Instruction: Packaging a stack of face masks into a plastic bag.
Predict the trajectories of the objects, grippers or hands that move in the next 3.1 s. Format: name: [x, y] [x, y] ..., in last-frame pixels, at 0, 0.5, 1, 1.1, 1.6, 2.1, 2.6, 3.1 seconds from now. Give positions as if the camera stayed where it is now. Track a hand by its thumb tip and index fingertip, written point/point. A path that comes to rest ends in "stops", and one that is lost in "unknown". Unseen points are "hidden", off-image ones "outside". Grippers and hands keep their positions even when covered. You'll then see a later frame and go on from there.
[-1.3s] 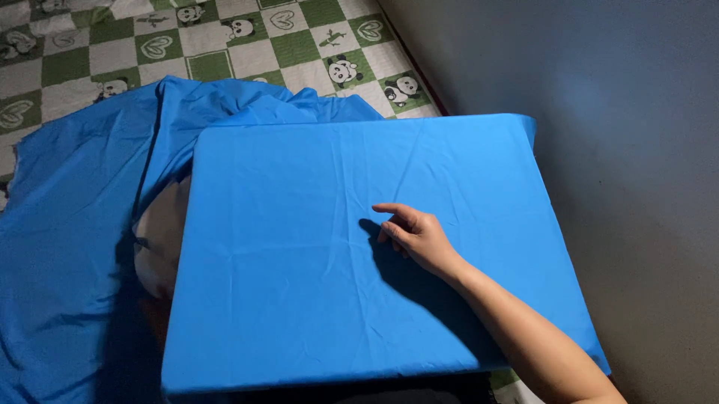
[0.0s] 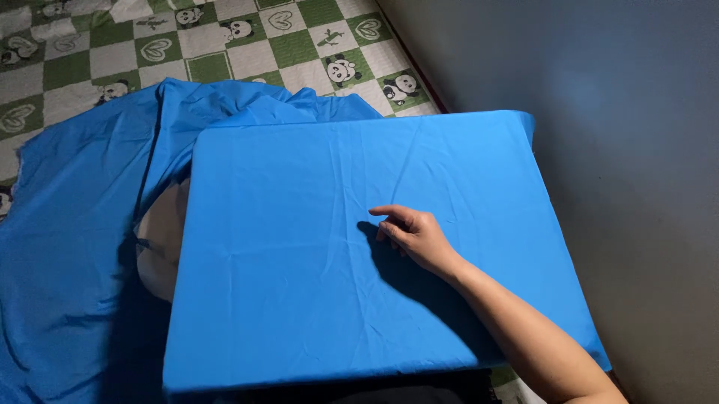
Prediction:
white face masks in clear plastic bag: hidden hidden outside outside outside [55, 351] [332, 227] [348, 200]
right hand: [383, 226]/[371, 213] [390, 224]/[378, 210] [393, 216]/[383, 202] [396, 211]/[386, 197] [391, 204]/[382, 191] [385, 217]/[376, 203] [375, 226]/[366, 190] [389, 213]/[391, 172]

